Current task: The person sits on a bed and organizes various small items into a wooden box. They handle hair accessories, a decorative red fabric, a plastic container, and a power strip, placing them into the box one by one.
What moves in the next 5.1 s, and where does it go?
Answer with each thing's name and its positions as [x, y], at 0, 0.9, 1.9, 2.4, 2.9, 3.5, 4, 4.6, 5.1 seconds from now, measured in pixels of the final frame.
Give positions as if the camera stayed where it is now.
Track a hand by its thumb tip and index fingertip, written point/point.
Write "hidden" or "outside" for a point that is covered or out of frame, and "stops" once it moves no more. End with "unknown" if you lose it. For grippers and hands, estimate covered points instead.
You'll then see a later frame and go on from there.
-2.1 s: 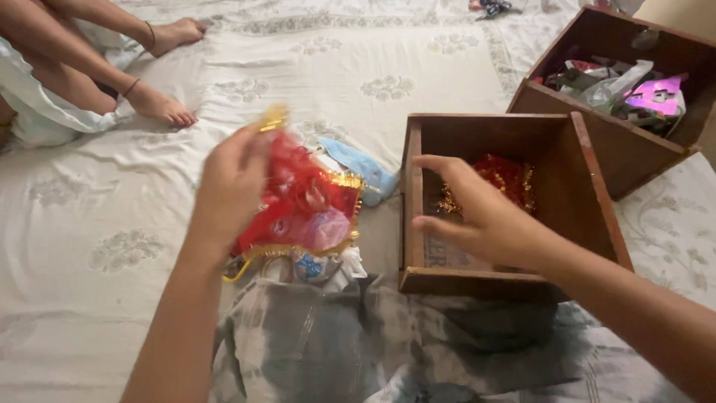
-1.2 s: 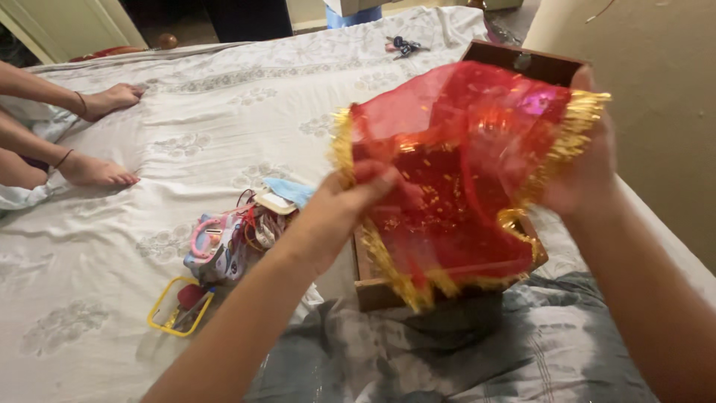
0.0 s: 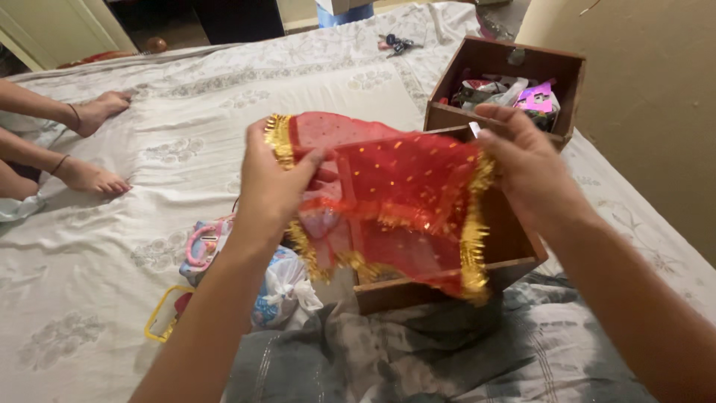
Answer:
red cloth with gold fringe: [386, 201] [432, 180] [456, 180] [441, 196] [438, 210] [419, 218] [399, 213] [421, 211] [421, 211]
tin coin bank with pink handle: [207, 249] [207, 249] [207, 249] [207, 249] [207, 249] [207, 249] [212, 265] [343, 175] [423, 189]
left hand: [322, 150]/[289, 124] [370, 127]/[368, 154] [424, 205]/[426, 188] [412, 192]/[412, 160] [403, 218]/[414, 184] [314, 215]/[300, 181] [230, 271]/[185, 253] [334, 208]/[315, 148] [419, 203]/[405, 137]
right hand: [482, 136]/[477, 117] [455, 115]/[470, 119] [457, 178]/[461, 145] [446, 184]/[441, 161] [429, 246]/[441, 208] [422, 207]/[438, 184] [396, 239]/[394, 207] [387, 233]/[389, 143] [442, 221]/[441, 159]

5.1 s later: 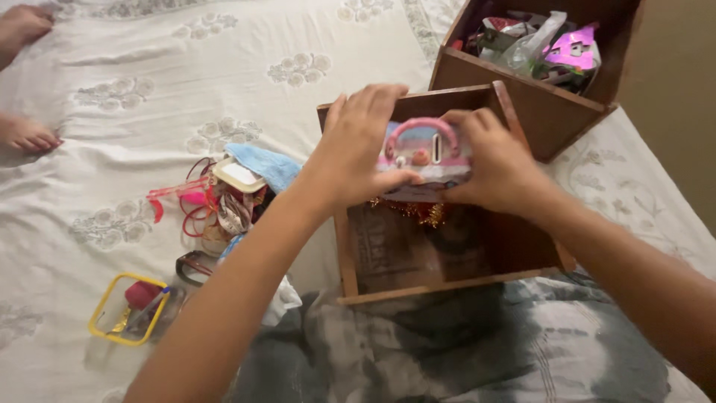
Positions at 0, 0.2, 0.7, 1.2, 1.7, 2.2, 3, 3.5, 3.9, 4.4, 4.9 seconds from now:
tin coin bank with pink handle: [423, 159] [395, 167] [382, 164] [373, 160] [378, 165] stops
white and blue plastic bag: [274, 293] [274, 293] [274, 293] [274, 293] [250, 282] [255, 245] [492, 144] [463, 160] [458, 157] [445, 170] [445, 170]
clear container with yellow rim: [130, 310] [130, 310] [130, 310] [130, 310] [130, 310] [130, 310] [130, 310] [130, 310] [130, 310] [130, 310] [131, 335]
left hand: [419, 182]/[402, 89] [386, 182]/[379, 123] [363, 176]/[367, 152] [306, 192]/[320, 161] [264, 295]/[265, 258] [234, 228]/[235, 205] [459, 178]/[427, 129] [427, 206]/[433, 179] [430, 209]/[430, 184] [301, 196]/[287, 150] [114, 308]/[68, 286]
right hand: [445, 200]/[448, 119] [413, 198]/[401, 134] [404, 189]/[399, 137] [378, 193]/[381, 138] [352, 221]/[347, 166] [355, 231]/[359, 166] [505, 146]/[505, 122] [446, 214]/[444, 160] [450, 218]/[440, 160] [347, 226]/[335, 176] [259, 255]/[234, 214]

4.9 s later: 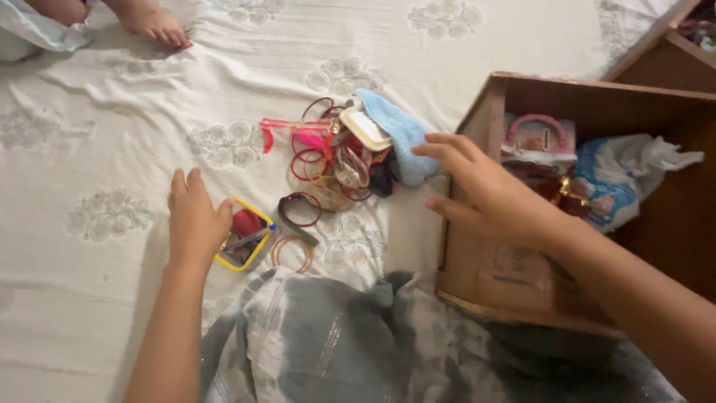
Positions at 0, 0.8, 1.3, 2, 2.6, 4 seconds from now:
clear container with yellow rim: [242, 235] [374, 191] [398, 171] [385, 163] [366, 169] [305, 230]
large dark patterned disc: hidden hidden hidden hidden [392, 228] [389, 255]
small red pouch: [246, 223] [391, 186] hidden hidden [430, 223] [430, 223]
pen with blue cap: [253, 237] [383, 162] hidden hidden hidden [362, 187]
left hand: [231, 204]/[198, 170] [353, 192]/[358, 190] [359, 157]/[381, 180] [364, 161]/[379, 151] [373, 175]/[335, 140] [333, 257]/[267, 204]
right hand: [428, 205]/[414, 150] [371, 259]/[394, 141] [391, 158]/[407, 171] [396, 164]/[409, 133] [521, 260]/[545, 228] [382, 269]/[387, 225]

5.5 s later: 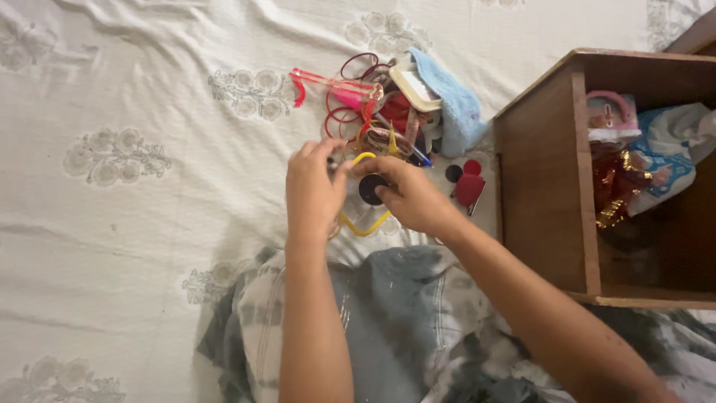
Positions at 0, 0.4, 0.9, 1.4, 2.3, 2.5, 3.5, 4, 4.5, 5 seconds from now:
clear container with yellow rim: [364, 196] [369, 193] [379, 204] [383, 209] stops
large dark patterned disc: [374, 189] [378, 213] [378, 213] [378, 213] hidden hidden hidden hidden hidden hidden
small red pouch: [469, 189] [469, 189] [469, 189] [469, 189] [464, 176] [458, 185] [395, 184] [379, 194] stops
small black disc: [432, 225] [432, 225] [432, 225] [432, 225] [432, 225] [432, 225] [432, 221] [432, 218] [444, 218] [419, 191]
small black disc: [413, 184] [413, 184] [420, 192] [406, 201] [375, 221] hidden hidden hidden hidden hidden
left hand: [346, 167]/[340, 149] [332, 191]/[339, 171] [358, 196]/[350, 183] [389, 151]/[384, 161] [394, 158]/[390, 156] [409, 163]/[406, 158] [378, 161]/[376, 166] [376, 154]/[374, 150] [385, 155]/[382, 150] [392, 152]/[392, 162]
right hand: [380, 193]/[359, 173] [431, 152]/[422, 140] [414, 199]/[413, 187] [411, 189]/[411, 156] [445, 179]/[453, 173] [443, 175]/[450, 171] [387, 191]/[383, 164] [428, 231]/[426, 206] [433, 228]/[438, 214] [408, 197]/[410, 177]

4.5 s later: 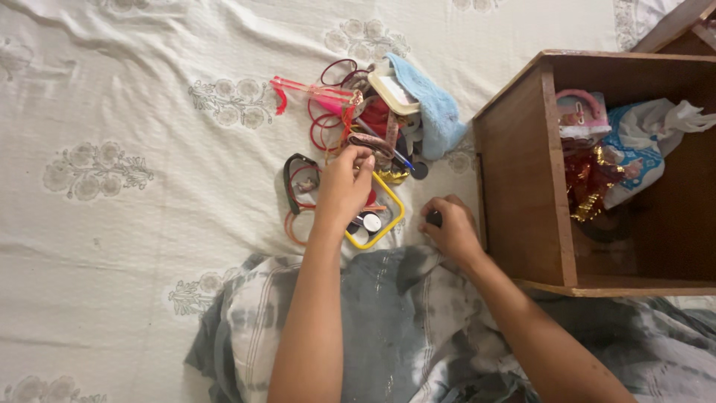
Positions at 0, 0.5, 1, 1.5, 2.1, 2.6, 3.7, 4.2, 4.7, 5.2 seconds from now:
small black disc: [433, 218] [406, 192] [392, 218] [392, 218] hidden hidden hidden hidden hidden hidden
small black disc: [418, 170] [418, 170] [418, 170] [411, 161] [413, 184] hidden hidden hidden hidden hidden
small white disc: hidden hidden hidden hidden hidden hidden [403, 142] [369, 195] [366, 186] hidden
pen with blue cap: [387, 147] [387, 147] [387, 147] hidden hidden hidden [282, 131] stops
left hand: [372, 158]/[368, 153] [378, 154]/[379, 165] [370, 152]/[369, 155] [364, 147]/[364, 147] [404, 170]/[405, 146] [364, 164]/[351, 140] [329, 141]/[310, 122] [364, 156]/[364, 151] [355, 158]/[355, 153] [359, 155]/[359, 147]
right hand: [422, 228]/[426, 214] [395, 198]/[396, 178] [432, 236]/[433, 222] [405, 177]/[415, 151] [411, 201]/[420, 180] [391, 158]/[391, 142] [398, 149]/[400, 129] [378, 200]/[373, 188] [410, 142]/[414, 115] [422, 151]/[421, 123]

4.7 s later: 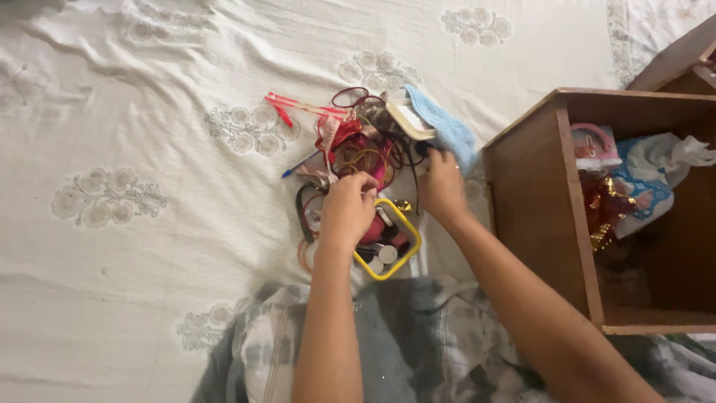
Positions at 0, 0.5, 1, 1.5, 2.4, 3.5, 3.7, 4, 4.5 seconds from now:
clear container with yellow rim: [385, 240] [385, 240] [385, 240] [385, 240] [385, 240] [385, 240] [386, 239] [387, 240] [409, 217]
left hand: [374, 189]/[374, 184] [378, 186]/[377, 178] [388, 189]/[384, 168] [379, 177]/[377, 154] [314, 214]/[312, 208] [368, 208]/[356, 209] [370, 224]/[356, 215] [360, 215]/[361, 208] [392, 196]/[379, 195]
right hand: [425, 174]/[429, 147] [436, 182]/[436, 155] [424, 164]/[420, 151] [419, 183]/[417, 180] [393, 171]/[394, 165] [405, 202]/[404, 193] [430, 191]/[427, 181] [414, 201]/[411, 189] [420, 145]/[420, 113]

